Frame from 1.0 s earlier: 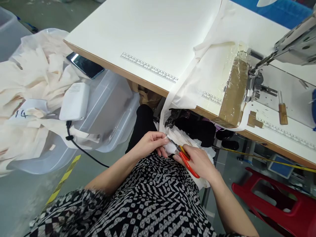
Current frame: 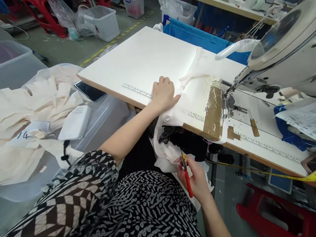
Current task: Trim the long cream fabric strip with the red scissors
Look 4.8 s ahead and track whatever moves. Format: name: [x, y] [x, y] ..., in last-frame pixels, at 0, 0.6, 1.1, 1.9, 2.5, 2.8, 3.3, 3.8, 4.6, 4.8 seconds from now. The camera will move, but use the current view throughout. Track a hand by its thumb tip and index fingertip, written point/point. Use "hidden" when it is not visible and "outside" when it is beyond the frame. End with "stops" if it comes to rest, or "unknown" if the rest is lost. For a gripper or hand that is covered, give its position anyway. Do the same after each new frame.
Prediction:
red-handled scissors: [187, 174] [250, 185] [248, 221] [181, 169] [178, 166] [175, 164] [180, 165] [190, 172] [189, 170] [186, 166]
long cream fabric strip: [179, 99] [172, 121] [187, 110] [188, 111] [187, 111] [188, 111] [191, 102] [189, 108] stops
left hand: [178, 94]/[173, 91] [180, 108]/[180, 99] [162, 152]/[158, 155] [162, 153]/[161, 159] [161, 153]/[159, 159] [162, 153]/[159, 159] [162, 153]/[160, 159] [164, 129]/[164, 134] [167, 150]/[165, 153] [169, 149]/[166, 153]
right hand: [179, 166]/[180, 169] [231, 174]/[229, 174] [236, 213]/[236, 215] [171, 172]/[185, 171] [170, 168]/[184, 168] [167, 165]/[180, 165] [171, 165]/[185, 167] [178, 171]/[186, 173] [179, 172]/[188, 175] [176, 170]/[186, 172]

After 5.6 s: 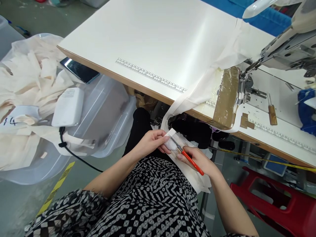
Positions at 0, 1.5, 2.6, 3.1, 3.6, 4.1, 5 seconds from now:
red-handled scissors: [186, 155] [188, 150] [186, 158] [186, 159] outside [242, 182] [184, 158]
long cream fabric strip: [200, 89] [204, 88] [197, 88] [183, 90] [178, 113] [197, 98] [204, 96]
left hand: [173, 136]/[169, 142] [184, 112]/[179, 116] [210, 68]/[203, 68] [204, 71]/[201, 71] [167, 120]/[165, 115] [168, 137]/[162, 139] [169, 142]/[164, 149]
right hand: [176, 157]/[189, 159] [177, 148]/[181, 148] [180, 154]/[186, 158] [181, 154]/[187, 159] [265, 176]/[256, 175] unknown

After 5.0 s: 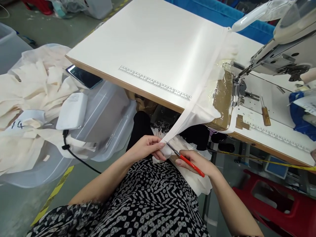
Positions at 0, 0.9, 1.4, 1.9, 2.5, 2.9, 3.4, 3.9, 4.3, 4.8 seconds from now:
red-handled scissors: [184, 159] [180, 156] [187, 156] [195, 163] [188, 159] [184, 155] [183, 157] [183, 157] [180, 155] [182, 146]
long cream fabric strip: [200, 99] [200, 99] [205, 91] [188, 95] [181, 86] [181, 87] [182, 87] [182, 88] [182, 88] [181, 85]
left hand: [168, 143]/[164, 150] [167, 143]/[164, 149] [165, 140]/[165, 138] [153, 125]/[153, 129] [166, 142]/[162, 146] [169, 140]/[167, 146] [168, 138]/[166, 145] [168, 139]/[166, 145] [169, 141]/[166, 147] [173, 141]/[171, 144]
right hand: [174, 162]/[186, 162] [172, 158]/[185, 159] [178, 157]/[191, 160] [184, 164]/[193, 167] [178, 160]/[187, 163] [175, 159]/[186, 159] [173, 159]/[187, 160] [174, 158]/[188, 161] [171, 156]/[185, 158] [172, 149]/[176, 148]

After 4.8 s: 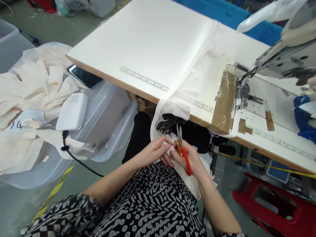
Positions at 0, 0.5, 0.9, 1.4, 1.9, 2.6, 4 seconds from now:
red-handled scissors: [183, 150] [196, 170] [307, 221] [236, 207] [185, 161] [182, 160] [191, 164]
long cream fabric strip: [183, 89] [179, 96] [179, 107] [197, 97] [197, 100] [196, 99] [198, 91]
left hand: [174, 145]/[172, 148] [188, 74]/[184, 70] [183, 74]/[180, 85] [168, 150]/[164, 153] [166, 148]/[163, 154] [165, 145]/[163, 152] [168, 128]/[168, 121]
right hand: [172, 153]/[176, 153] [187, 161]/[188, 164] [283, 201]/[278, 202] [226, 198]/[226, 201] [175, 167]/[187, 165] [173, 163]/[187, 163] [179, 163]/[192, 166]

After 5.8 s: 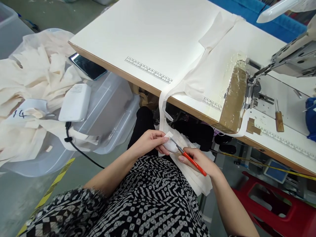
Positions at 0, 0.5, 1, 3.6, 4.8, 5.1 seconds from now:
red-handled scissors: [187, 156] [187, 157] [185, 155] [199, 162] [186, 147] [184, 146]
long cream fabric strip: [197, 72] [197, 73] [198, 73] [203, 90] [200, 86] [200, 85]
left hand: [172, 138]/[170, 143] [173, 139]/[170, 144] [175, 140]/[170, 146] [173, 135]/[169, 141] [169, 131]/[167, 138] [169, 131]/[166, 139]
right hand: [177, 160]/[189, 160] [177, 159]/[192, 161] [175, 156]/[190, 158] [189, 163]/[194, 167] [176, 149]/[193, 151] [175, 146]/[190, 147]

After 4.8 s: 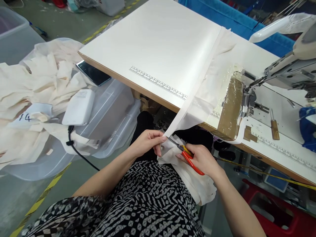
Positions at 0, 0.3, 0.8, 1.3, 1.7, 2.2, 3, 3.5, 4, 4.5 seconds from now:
red-handled scissors: [186, 153] [183, 151] [188, 153] [198, 165] [195, 166] [193, 161] [189, 160] [188, 158] [188, 158] [196, 163]
long cream fabric strip: [198, 95] [199, 95] [203, 87] [192, 93] [204, 96] [207, 95] [206, 94] [206, 95] [205, 95] [210, 94]
left hand: [169, 137]/[167, 144] [169, 137]/[166, 144] [167, 137]/[167, 139] [164, 120]/[163, 125] [164, 155]/[171, 153] [178, 143]/[175, 147] [175, 141]/[173, 147] [176, 142]/[174, 149] [178, 143]/[173, 150] [196, 102]/[192, 107]
right hand: [176, 154]/[192, 157] [175, 152]/[190, 153] [178, 153]/[193, 156] [185, 162]/[197, 166] [184, 168]/[193, 171] [183, 165]/[192, 166] [179, 161]/[193, 163] [178, 159]/[192, 161] [179, 159]/[194, 161] [186, 158]/[189, 160]

